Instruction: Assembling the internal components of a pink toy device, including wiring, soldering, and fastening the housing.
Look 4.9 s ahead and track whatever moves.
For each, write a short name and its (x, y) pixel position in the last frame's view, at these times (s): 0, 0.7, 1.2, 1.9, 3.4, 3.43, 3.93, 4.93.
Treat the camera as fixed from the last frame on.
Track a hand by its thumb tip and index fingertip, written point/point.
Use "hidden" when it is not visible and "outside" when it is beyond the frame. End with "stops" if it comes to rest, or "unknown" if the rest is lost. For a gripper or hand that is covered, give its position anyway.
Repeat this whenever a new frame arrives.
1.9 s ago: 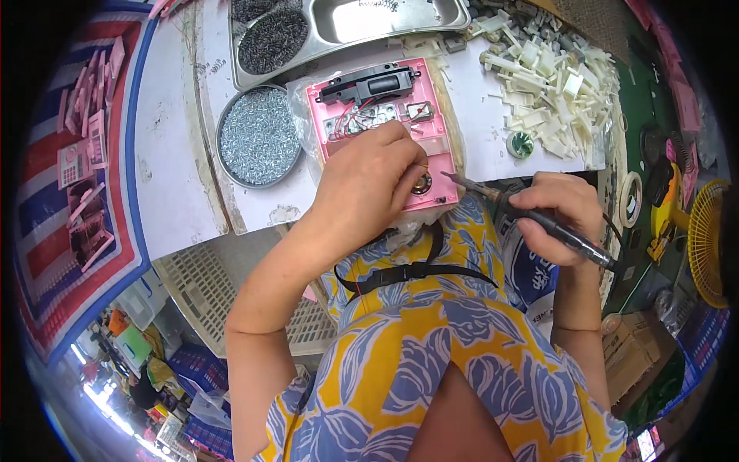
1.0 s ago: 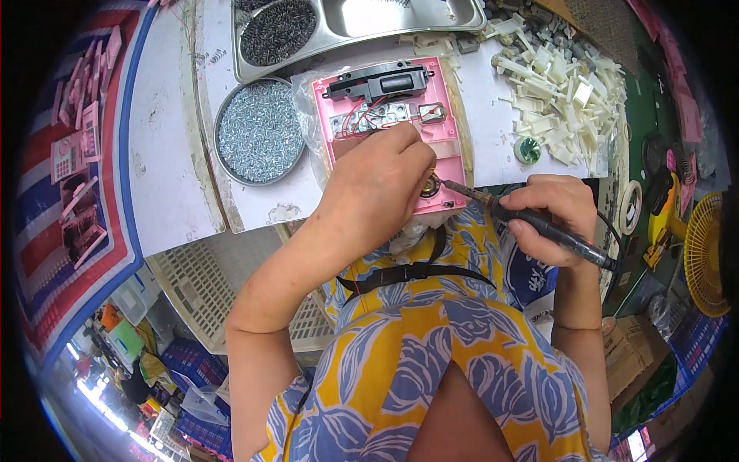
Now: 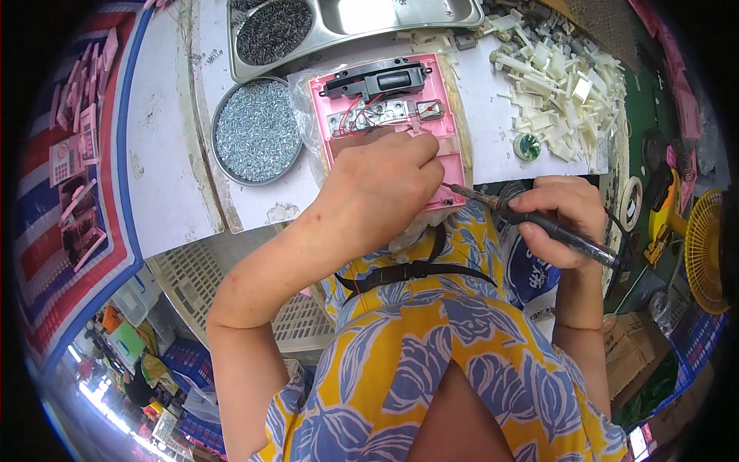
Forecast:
black soldering iron: (533, 218) (544, 223) (692, 246) hidden hidden hidden hidden hidden
pink toy housing with circuit board and speaker: (386, 125) (386, 125) (386, 125) (387, 132) (406, 145) (406, 146) (417, 149) (417, 149)
left hand: (417, 188)/(423, 178) (415, 184)/(413, 182) (404, 181)/(420, 171) (411, 183)/(420, 157) (393, 126)/(399, 104) (394, 126)/(400, 103) (410, 135)/(425, 111) (412, 140)/(435, 112)
right hand: (520, 228)/(518, 205) (534, 232)/(534, 205) (698, 238)/(699, 232) (478, 200)/(478, 170) (443, 104)/(455, 107) (443, 104)/(454, 107) (454, 111)/(457, 108) (452, 107)/(455, 99)

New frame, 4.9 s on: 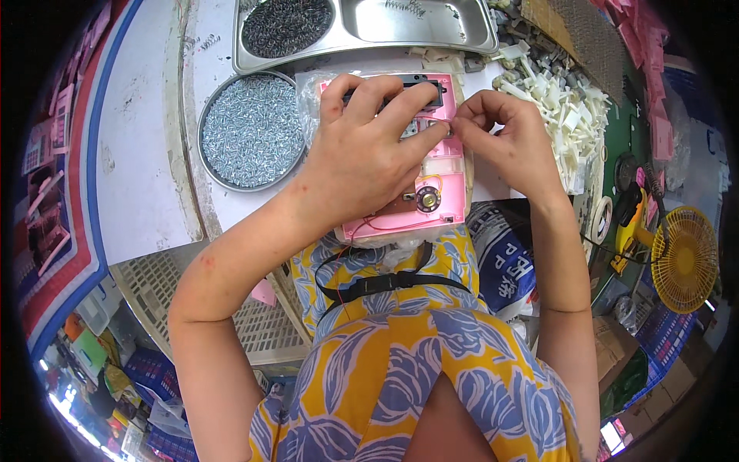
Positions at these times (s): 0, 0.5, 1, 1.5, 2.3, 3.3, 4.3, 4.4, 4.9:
left hand: (415, 156)/(443, 131) (411, 155)/(441, 129) (412, 153)/(442, 127) (412, 154)/(444, 129) (410, 160)/(443, 135) (409, 160)/(447, 131) (399, 150)/(430, 127) stops
right hand: (456, 127)/(457, 120) (456, 130)/(465, 125) (458, 133)/(463, 129) (460, 136)/(464, 128) (463, 139)/(466, 125) (459, 161)/(454, 144) (450, 142)/(467, 136) (454, 139)/(471, 135) (463, 139)/(471, 132)

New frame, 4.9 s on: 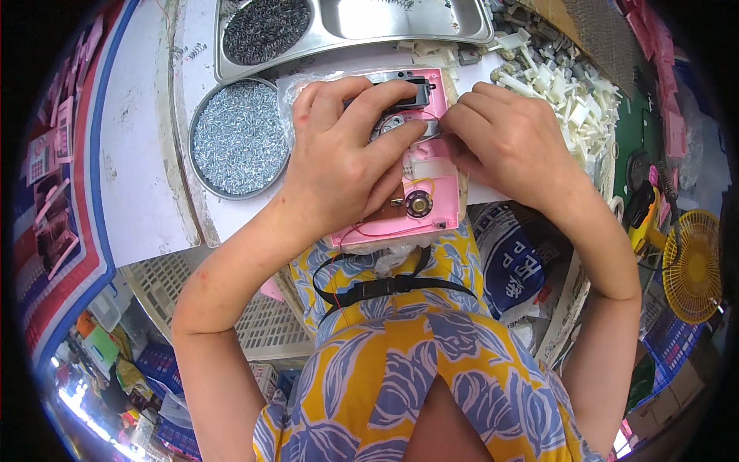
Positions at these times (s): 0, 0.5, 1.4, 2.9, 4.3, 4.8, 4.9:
left hand: (390, 152)/(420, 127) (392, 154)/(420, 126) (397, 155)/(422, 128) (335, 157)/(378, 138) (345, 175)/(366, 142) (348, 236)/(380, 165) (350, 235)/(382, 161)
right hand: (457, 138)/(464, 130) (459, 139)/(464, 125) (456, 137)/(456, 118) (444, 141)/(455, 138) (596, 18)/(592, 16) unknown

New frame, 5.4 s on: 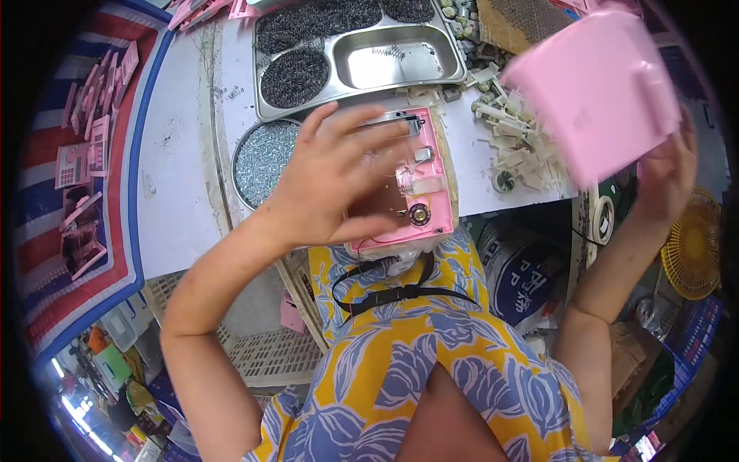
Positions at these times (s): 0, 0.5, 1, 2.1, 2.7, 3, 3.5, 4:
pink plastic back cover: (596, 97) (380, 68) (400, 171) (386, 174) stops
gray electric screwdriver: hidden hidden hidden hidden (548, 219) (544, 194) (534, 193) (547, 186)
left hand: (389, 226)/(409, 140) (320, 95)/(323, 71) (365, 190)/(336, 134) (278, 151)/(264, 165) (393, 220)/(386, 218) (397, 217)/(390, 214) (402, 221)/(397, 216) (390, 209)/(382, 207)
right hand: (671, 116)/(668, 87) (469, 22)/(466, 5) (447, 203)/(449, 159) outside (477, 241)/(460, 123) (481, 228)/(471, 126) (461, 226)/(458, 135) (471, 211)/(460, 140)

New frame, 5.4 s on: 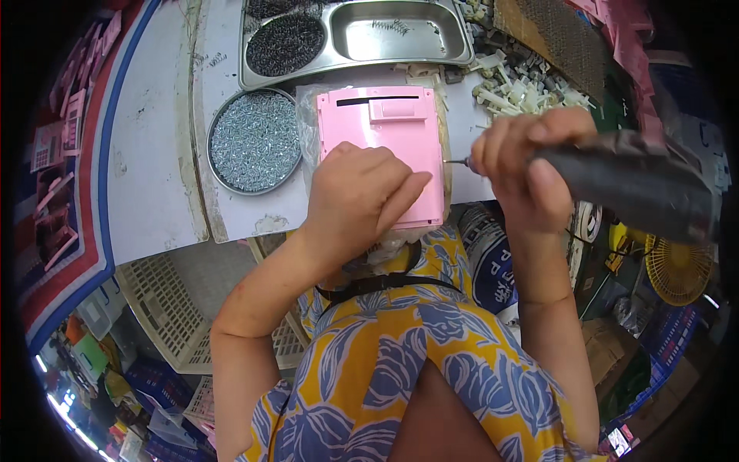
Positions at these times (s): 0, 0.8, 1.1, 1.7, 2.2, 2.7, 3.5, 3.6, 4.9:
gray electric screwdriver: (600, 180) (618, 165) (569, 55) (572, 23) (443, 40) outside (333, 2) (330, 4) (395, 218)
left hand: (422, 194)/(409, 195) (420, 179)/(420, 164) (271, 131)/(264, 121) (292, 140)/(284, 138) (347, 180)/(339, 174) (297, 146)/(288, 146) (330, 143)/(323, 132) (332, 145)/(323, 134) (342, 212)/(335, 204)
right hand: (539, 192)/(543, 146) (564, 172)/(550, 106) (485, 55)/(486, 38) (528, 58)/outside (403, 153)/(373, 30) (344, 36)/(329, 2) (295, 68)/(273, 38) (289, 74)/(274, 43) (328, 258)/(320, 178)

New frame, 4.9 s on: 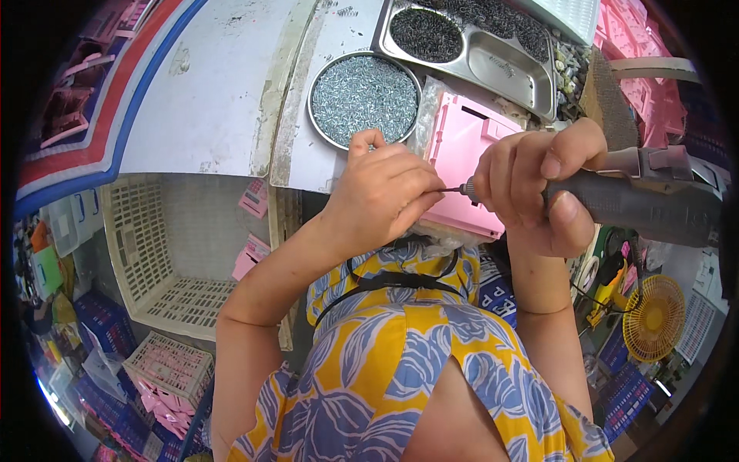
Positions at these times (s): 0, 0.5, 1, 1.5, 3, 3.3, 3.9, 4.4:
pink plastic back cover: (464, 169) (464, 169) (482, 197) (269, 261) hidden hidden hidden hidden
gray electric screwdriver: (624, 201) (556, 229) (690, 256) (699, 214) hidden hidden hidden hidden
pink toy housing with circuit board: hidden hidden hidden hidden (479, 166) (458, 169) (461, 175) (461, 175)
left hand: (431, 199)/(438, 188) (372, 171)/(378, 113) (515, 171)/(528, 139) (261, 264)/(271, 279) (436, 203)/(443, 150) (414, 206)/(417, 176) (469, 251)/(492, 230) (426, 227)/(426, 218)
right hand: (567, 212)/(552, 163) (440, 227)/(461, 208) (700, 280)/(708, 239) (672, 228)/(669, 186) (516, 178)/(511, 165) (493, 181)/(510, 186) (465, 296)/(484, 257) (456, 256)/(453, 223)

